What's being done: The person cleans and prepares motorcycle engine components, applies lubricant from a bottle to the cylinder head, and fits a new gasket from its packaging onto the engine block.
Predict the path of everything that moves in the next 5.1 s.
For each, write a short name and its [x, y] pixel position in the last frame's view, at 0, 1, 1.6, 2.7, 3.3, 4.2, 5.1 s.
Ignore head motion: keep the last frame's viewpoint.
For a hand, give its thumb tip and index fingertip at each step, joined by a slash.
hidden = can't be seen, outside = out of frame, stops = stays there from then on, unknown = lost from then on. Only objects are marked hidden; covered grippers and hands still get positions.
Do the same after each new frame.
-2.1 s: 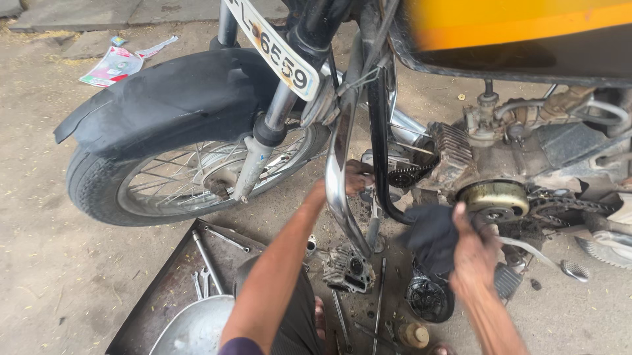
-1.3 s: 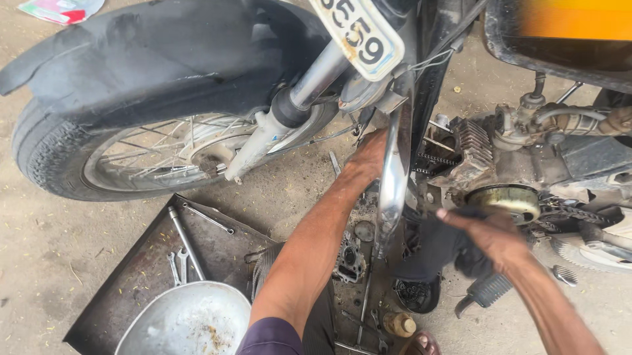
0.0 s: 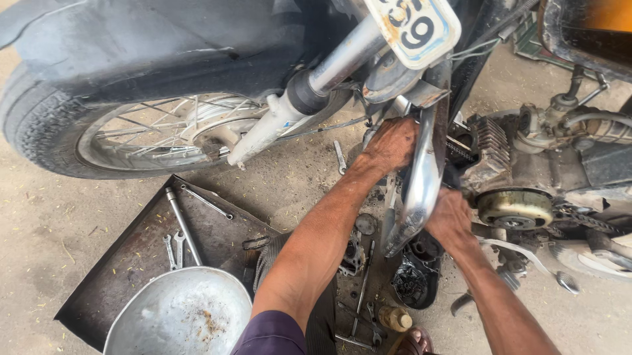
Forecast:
dark cloth rag: [449, 179] [460, 171] [445, 231] [475, 183] [423, 270] [359, 288] [333, 153]
left hand: [409, 145]/[411, 136] [405, 143]/[415, 138] [406, 152]/[416, 142] [402, 163]/[415, 152] [395, 170]/[418, 146] [370, 308]/[393, 295] [344, 148]/[340, 140]
right hand: [433, 202]/[432, 203] [439, 199]/[455, 186] [465, 200]/[469, 199] [470, 187]/[484, 174] [423, 228]/[436, 236] [403, 277]/[389, 280] [469, 289]/[465, 282]

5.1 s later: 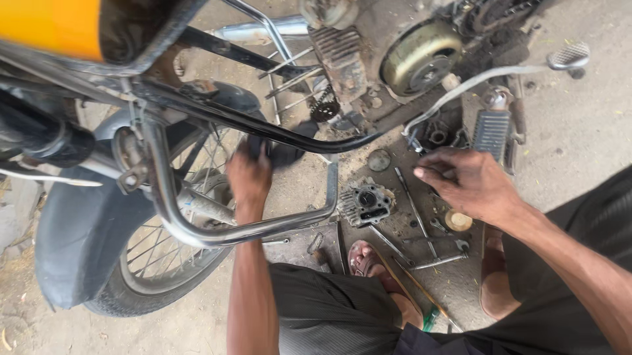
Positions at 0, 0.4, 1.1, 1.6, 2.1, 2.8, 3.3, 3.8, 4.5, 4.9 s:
dark cloth rag: [281, 146] [374, 273] [417, 82] [427, 151] stops
beige plastic squeeze bottle: [457, 219] [457, 219] [423, 238] [405, 189] [408, 187] [414, 185] [409, 182] [419, 177] [405, 186] [392, 194]
metal cylinder head: [366, 203] [366, 203] [366, 203] [354, 191] [360, 200] [351, 206] stops
left hand: [262, 152]/[256, 151] [359, 247]/[361, 242] [427, 181]/[394, 124] [323, 199]/[307, 201] [333, 211]/[332, 208] [319, 207]/[321, 202] [319, 208]/[317, 205] [321, 212]/[317, 204] stops
right hand: [417, 173]/[418, 163] [417, 222]/[414, 213] [410, 231]/[416, 218] [401, 193]/[400, 186] [393, 195]/[407, 175] [399, 189]/[418, 171] [392, 188]/[407, 173] [399, 182]/[418, 165] [391, 195]/[405, 178] [380, 204]/[397, 184]

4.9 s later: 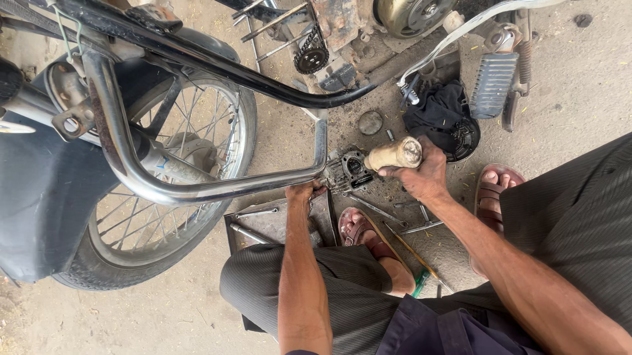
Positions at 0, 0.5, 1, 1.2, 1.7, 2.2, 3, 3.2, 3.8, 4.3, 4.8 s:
beige plastic squeeze bottle: [395, 156] [401, 147] [415, 136] [404, 143] [400, 150] [383, 165] [394, 147] [394, 139] [445, 177] [444, 168] [444, 168]
metal cylinder head: [348, 171] [348, 171] [350, 171] [350, 170] [350, 170] [345, 171] [349, 172] [352, 173] [358, 183] [358, 177] [363, 175]
left hand: [318, 183]/[314, 175] [318, 182]/[315, 175] [318, 184]/[314, 176] [319, 185]/[314, 176] [325, 182]/[321, 179] [324, 179]/[321, 177] [310, 179]/[309, 183] [318, 175]/[314, 182] [315, 168]/[317, 173] [322, 165]/[321, 173] [333, 167]/[328, 176]
right hand: [382, 168]/[400, 147] [387, 157]/[402, 139] [395, 147]/[416, 127] [388, 156]/[409, 136] [383, 163]/[400, 145] [372, 180]/[390, 158] [388, 155]/[402, 140] [389, 148]/[399, 134] [459, 163]/[442, 171] [462, 204]/[463, 186] [420, 206]/[411, 198]

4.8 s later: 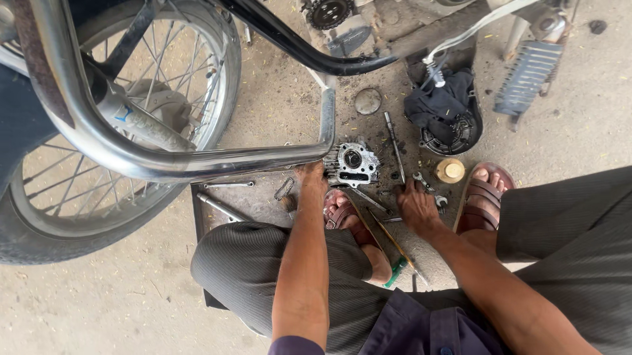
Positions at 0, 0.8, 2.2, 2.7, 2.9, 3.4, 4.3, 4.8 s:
flat metal file: [410, 192] [490, 115] outside [506, 159] [393, 181] [365, 165] [365, 168] [372, 175]
left hand: [322, 150]/[314, 158] [320, 144]/[313, 150] [318, 140]/[311, 143] [326, 143]/[317, 150] [326, 144]/[317, 149] [333, 147]/[316, 153] [336, 150]/[329, 154] [335, 148]/[330, 152]
right hand: [409, 201]/[400, 192] [472, 116]/[478, 115] [618, 76]/outside [478, 158]/[478, 155] [389, 183]/[386, 174] [371, 165]/[369, 159] [366, 168]/[366, 169] [372, 178]/[372, 176]

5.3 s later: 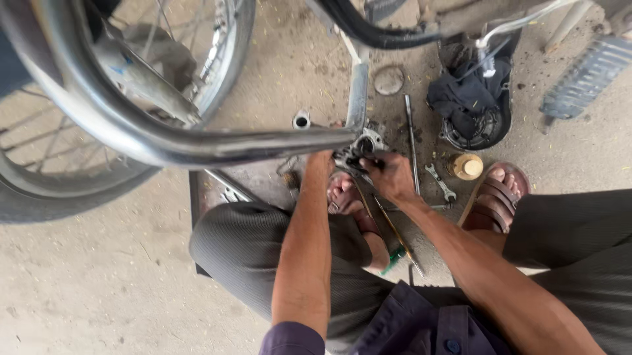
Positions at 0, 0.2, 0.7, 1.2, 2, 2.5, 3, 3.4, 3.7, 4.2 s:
beige plastic squeeze bottle: [468, 167] [468, 167] [468, 167] [468, 167] [468, 167] [468, 167] [468, 167] [468, 167] [447, 184] [420, 151]
flat metal file: [373, 162] [383, 178] [389, 173] [388, 170] [381, 157] [382, 162] [413, 221] stops
left hand: [342, 129]/[335, 133] [343, 132]/[337, 136] [339, 133]/[335, 138] [337, 134]/[334, 140] [336, 134]/[335, 142] [334, 133]/[335, 142] [334, 128]/[335, 138] [340, 126]/[338, 135] [339, 122]/[331, 126] [366, 131]/[351, 129]
right hand: [371, 171]/[372, 168] [373, 172]/[375, 169] [383, 163]/[386, 164] [380, 148]/[377, 145] [377, 140]/[370, 141] [376, 155]/[372, 149] [429, 185]/[424, 185] [454, 177]/[454, 154] [438, 167]/[443, 165] [409, 155]/[426, 129]

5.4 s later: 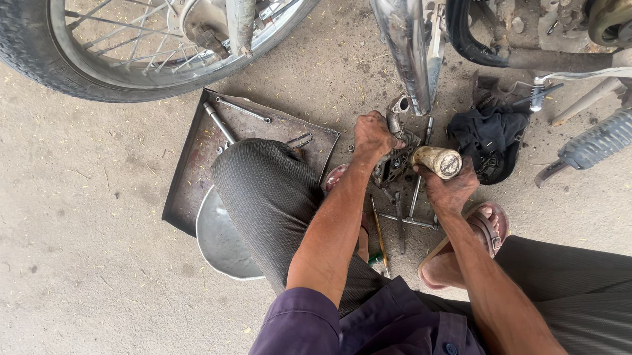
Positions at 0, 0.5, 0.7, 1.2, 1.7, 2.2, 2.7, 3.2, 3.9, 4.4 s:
beige plastic squeeze bottle: [436, 161] [446, 157] [437, 151] [456, 146] [456, 139] [463, 138] [461, 140] [460, 145] [457, 147] [452, 147]
metal cylinder head: [395, 160] [376, 157] [367, 147] [357, 145] [356, 153] [354, 162] [350, 160] [362, 155] [355, 152] [354, 152]
left hand: [405, 151]/[379, 143] [380, 132]/[364, 130] [368, 131]/[346, 122] [364, 132]/[319, 117] [355, 141]/[328, 128] [365, 147]/[333, 134] [325, 127]/[328, 126] [349, 129]/[342, 132] [353, 162]/[330, 141] [353, 134]/[326, 141]
right hand: [417, 165]/[446, 160] [424, 160]/[450, 149] [410, 157]/[438, 146] [421, 151]/[450, 141] [417, 149]/[445, 143] [419, 151]/[439, 141] [415, 150]/[444, 148] [413, 154]/[439, 147] [406, 158]/[431, 148] [407, 155]/[423, 143]

